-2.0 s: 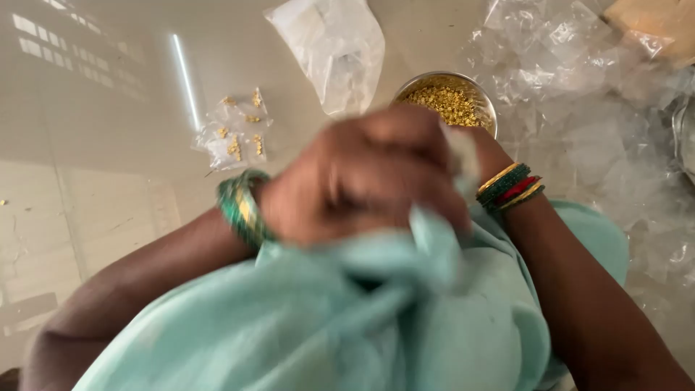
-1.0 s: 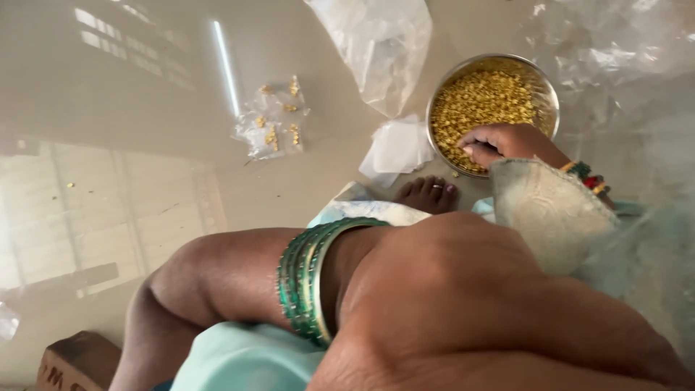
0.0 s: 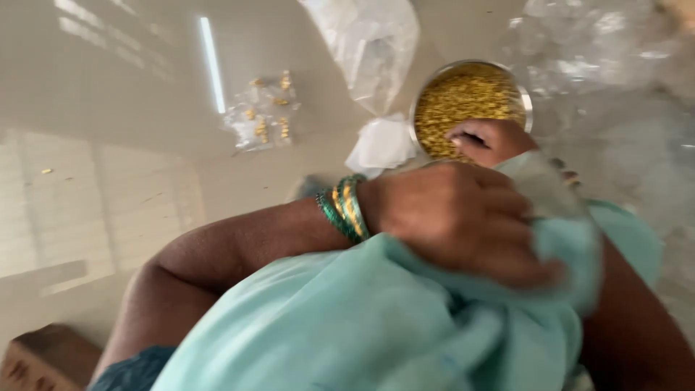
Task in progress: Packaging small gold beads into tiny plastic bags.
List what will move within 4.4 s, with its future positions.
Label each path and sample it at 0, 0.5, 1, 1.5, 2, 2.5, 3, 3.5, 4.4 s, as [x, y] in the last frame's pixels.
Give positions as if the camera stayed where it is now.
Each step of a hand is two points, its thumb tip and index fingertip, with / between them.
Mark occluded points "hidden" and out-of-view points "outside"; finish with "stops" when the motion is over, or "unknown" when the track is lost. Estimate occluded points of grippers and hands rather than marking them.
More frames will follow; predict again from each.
small clear plastic bag: hidden hidden hidden [390, 136] [432, 126] [427, 148] [431, 170] [433, 191] [429, 189]
left hand: [485, 279]/[556, 269] [438, 218]/[450, 188] [406, 154]/[384, 128] [391, 130]/[384, 125] [414, 106]/[430, 112] [424, 138]/[415, 153] [437, 152]/[409, 123] [430, 178]/[410, 175] [423, 165]/[419, 164]
right hand: [456, 146]/[451, 138] [480, 129]/[471, 127] [468, 126]/[467, 121] [468, 130]/[466, 127] [455, 129]/[453, 131] [441, 145]/[443, 150] [444, 161]/[450, 154] [435, 187]/[423, 169] [432, 202]/[428, 189]

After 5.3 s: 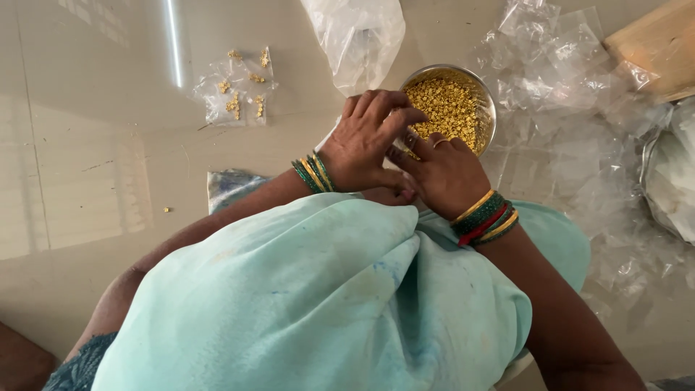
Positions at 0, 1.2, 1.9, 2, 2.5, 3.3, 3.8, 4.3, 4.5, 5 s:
handful of gold beads: hidden [428, 138] [444, 136] [425, 150] [418, 153] [416, 169] [414, 152] [447, 133] [435, 139] [406, 163]
left hand: [412, 174]/[414, 114] [418, 181]/[417, 148] [408, 182]/[401, 151] [406, 182]/[400, 153] [405, 188]/[402, 154] [410, 190]/[404, 158] [411, 190]/[401, 159] stops
right hand: [403, 177]/[390, 146] [428, 146]/[419, 130] [453, 129]/[450, 124] [434, 144]/[430, 140] [422, 151]/[405, 148] [411, 159]/[406, 154] [418, 151]/[405, 146] [448, 134]/[444, 123] [441, 138]/[433, 134] [415, 157]/[407, 156]

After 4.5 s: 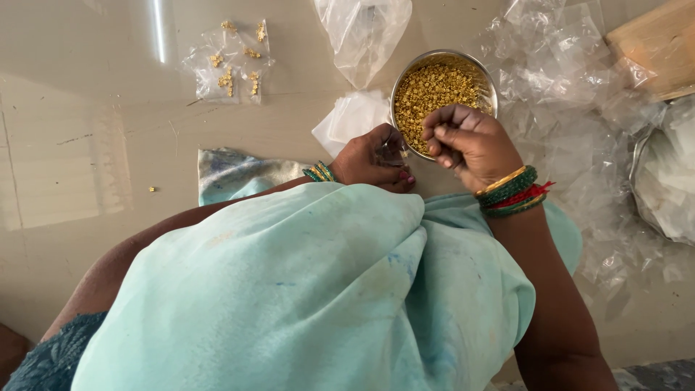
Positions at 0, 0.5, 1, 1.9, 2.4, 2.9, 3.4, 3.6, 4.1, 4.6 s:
small clear plastic bag: [392, 153] [391, 155] [392, 156] [391, 156] [383, 141] [294, 55] [274, 54] stops
handful of gold beads: [437, 129] [406, 151] [411, 145] [460, 128] [483, 121] hidden hidden hidden hidden hidden
left hand: [405, 179]/[399, 150] [407, 180]/[400, 152] [408, 180]/[400, 152] [408, 182]/[400, 154] [400, 163]/[390, 137] [305, 51]/[296, 58] [280, 54]/[259, 54] [268, 59]/[229, 30] [365, 131]/[358, 113] [363, 103]/[359, 99]
right hand: [443, 128]/[436, 123] [416, 145]/[408, 145] [418, 142]/[413, 138] [408, 151]/[411, 145] [459, 120]/[463, 117] [455, 114]/[452, 112] [452, 118]/[449, 115] stops

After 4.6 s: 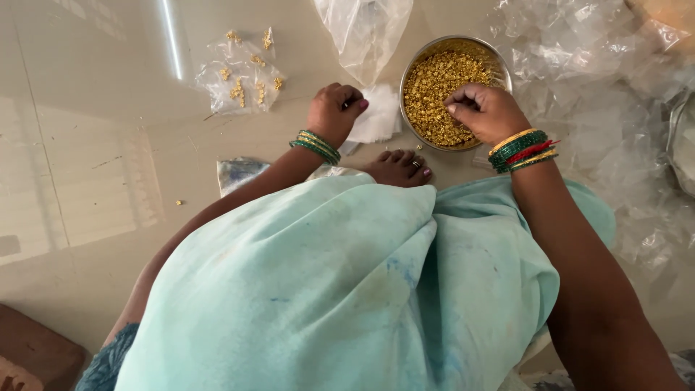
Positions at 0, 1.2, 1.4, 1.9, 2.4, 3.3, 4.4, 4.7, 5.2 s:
small clear plastic bag: [364, 110] [410, 124] [411, 123] [407, 153] [405, 164] [394, 165] [387, 135] [390, 143] [383, 137]
left hand: [364, 105]/[359, 102] [404, 122]/[389, 131] [392, 114]/[388, 122] [404, 137]/[399, 118] [400, 145]/[382, 146] [389, 147]/[386, 146] [401, 151]/[402, 113] stops
right hand: [452, 111]/[449, 106] [418, 125]/[429, 132] [422, 114]/[428, 126] [411, 143]/[415, 138] [412, 152]/[395, 141] [408, 168]/[400, 161] [408, 156]/[384, 140] [413, 154]/[391, 132] [454, 102]/[455, 94]

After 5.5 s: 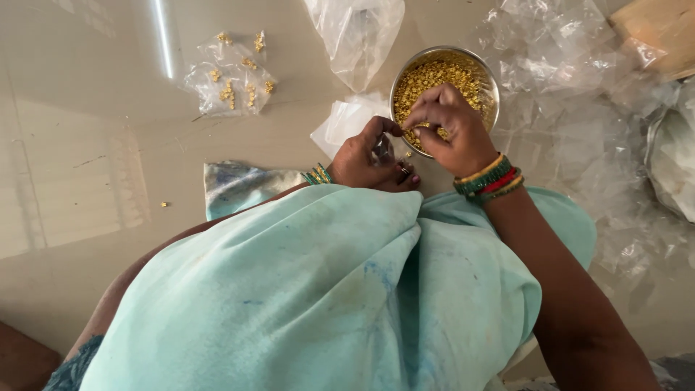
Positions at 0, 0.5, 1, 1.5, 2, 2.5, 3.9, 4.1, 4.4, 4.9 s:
handful of gold beads: hidden hidden hidden hidden [479, 113] [425, 136] [402, 153] [404, 153] [426, 137] [458, 114]
left hand: [396, 171]/[396, 134] [409, 181]/[399, 139] [411, 181]/[397, 143] [408, 179]/[398, 135] [400, 172]/[402, 132] stops
right hand: [422, 132]/[411, 121] [413, 150]/[388, 148] [457, 118]/[451, 110] [425, 134]/[422, 123] [489, 100]/[489, 98] [431, 138]/[430, 136] [405, 148]/[414, 142] [406, 146]/[413, 141] [403, 144]/[399, 135] [453, 115]/[449, 108]

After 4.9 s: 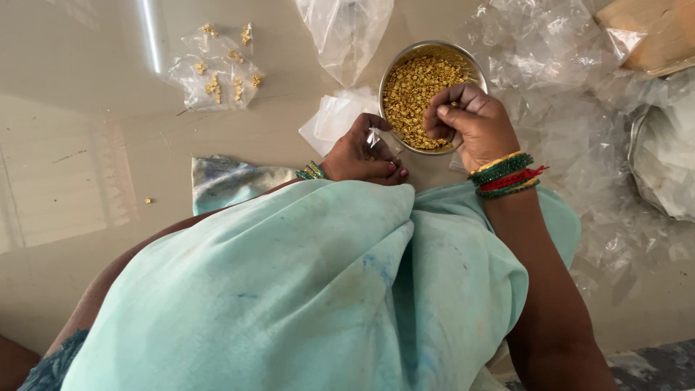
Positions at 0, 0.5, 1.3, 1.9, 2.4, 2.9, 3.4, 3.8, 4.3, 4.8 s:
small clear plastic bag: [379, 142] [382, 148] [383, 149] [381, 151] [380, 149] [378, 150] [360, 126] [357, 111] [349, 100] [359, 116]
handful of gold beads: [451, 106] [399, 147] [395, 146] [436, 114] [419, 122] hidden hidden hidden hidden hidden
left hand: [394, 170]/[388, 131] [397, 177]/[390, 138] [396, 177]/[389, 138] [396, 177]/[389, 138] [393, 175]/[389, 137] [394, 174]/[391, 135] [375, 138]/[372, 124] [372, 124]/[365, 104] [366, 118]/[357, 97] [377, 134]/[367, 107]
right hand: [445, 108]/[442, 100] [405, 133]/[390, 134] [400, 139]/[395, 139] [438, 118]/[425, 113] [427, 121]/[422, 118] [426, 121]/[417, 109] [428, 133]/[419, 124] [385, 184]/[372, 165] [386, 178]/[378, 166] [394, 166]/[383, 150]

